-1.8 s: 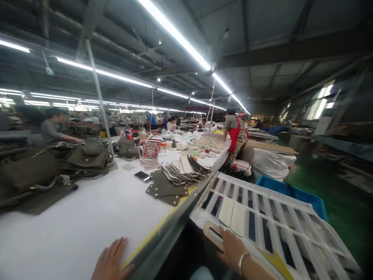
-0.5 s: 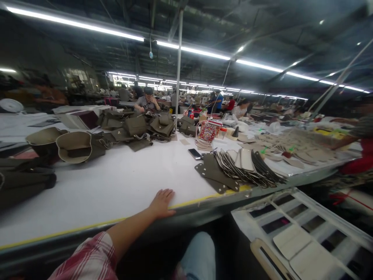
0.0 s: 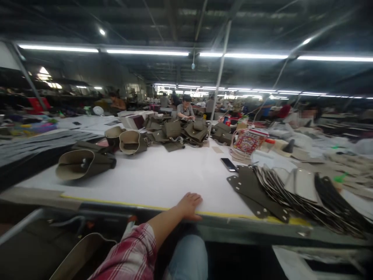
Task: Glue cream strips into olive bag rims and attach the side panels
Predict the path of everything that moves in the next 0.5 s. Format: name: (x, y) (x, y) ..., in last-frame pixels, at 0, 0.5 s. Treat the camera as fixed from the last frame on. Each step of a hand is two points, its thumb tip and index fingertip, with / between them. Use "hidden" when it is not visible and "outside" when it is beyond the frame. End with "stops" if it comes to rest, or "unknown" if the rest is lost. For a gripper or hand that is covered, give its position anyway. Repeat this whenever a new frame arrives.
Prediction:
left hand: (200, 218)/(202, 199) (183, 193)/(182, 182)

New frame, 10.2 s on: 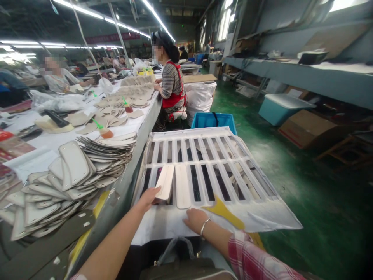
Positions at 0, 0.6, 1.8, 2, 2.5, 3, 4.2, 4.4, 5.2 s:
olive bag body with grey handle: (184, 271) (184, 271) (184, 271) (184, 271) (184, 271) (180, 268) outside outside outside
cream oblong panel with olive divider: (166, 182) (175, 192) (148, 158) (137, 148) hidden outside outside outside outside
left hand: (163, 189)/(163, 191) (174, 206)/(174, 205) (144, 166)/(146, 163) (127, 161)/(131, 157) unknown
right hand: (184, 220)/(189, 218) (185, 225)/(188, 221) (196, 231)/(185, 224) (201, 233)/(189, 217) outside/(99, 265) outside/(196, 265) outside outside outside

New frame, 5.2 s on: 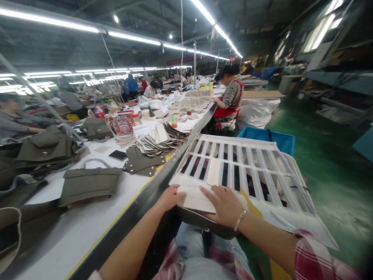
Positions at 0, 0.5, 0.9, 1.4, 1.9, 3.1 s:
olive bag body with grey handle: (204, 220) (208, 225) (209, 229) (208, 229) (204, 213) (195, 223)
cream oblong panel with olive divider: (201, 199) (206, 206) (209, 207) (208, 207) (202, 202) (209, 205)
left hand: (186, 194)/(185, 196) (187, 198)/(181, 201) (188, 198)/(180, 195) (186, 196)/(183, 193) (217, 216)/(214, 206) (212, 226)/(223, 211)
right hand: (207, 215)/(202, 188) (232, 221)/(217, 200) (231, 227)/(216, 203) (228, 227)/(214, 203) (230, 223)/(218, 206) (252, 216)/(235, 206)

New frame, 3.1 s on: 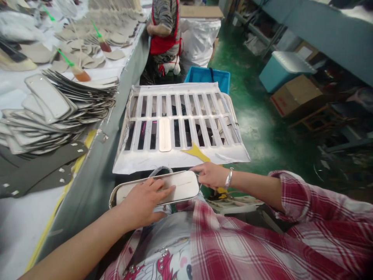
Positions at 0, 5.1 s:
left hand: (164, 214)/(174, 188) (113, 189)/(112, 207)
right hand: (202, 181)/(187, 174) (192, 185)/(192, 185)

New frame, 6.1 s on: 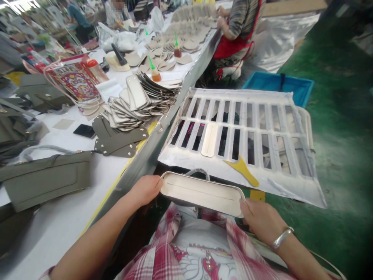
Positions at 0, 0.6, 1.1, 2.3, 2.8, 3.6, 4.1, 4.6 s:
left hand: (163, 181)/(157, 191) (165, 182)/(159, 191) (164, 181)/(160, 189) (163, 187)/(158, 193) (163, 185)/(160, 191) (162, 182)/(160, 190) (170, 181)/(160, 186) (212, 210)/(211, 200)
right hand: (243, 204)/(245, 213) (239, 201)/(246, 215) (242, 206)/(241, 208) (244, 207)/(246, 215) (242, 204)/(246, 214) (244, 204)/(246, 215) (240, 201)/(244, 212) (245, 199)/(247, 221)

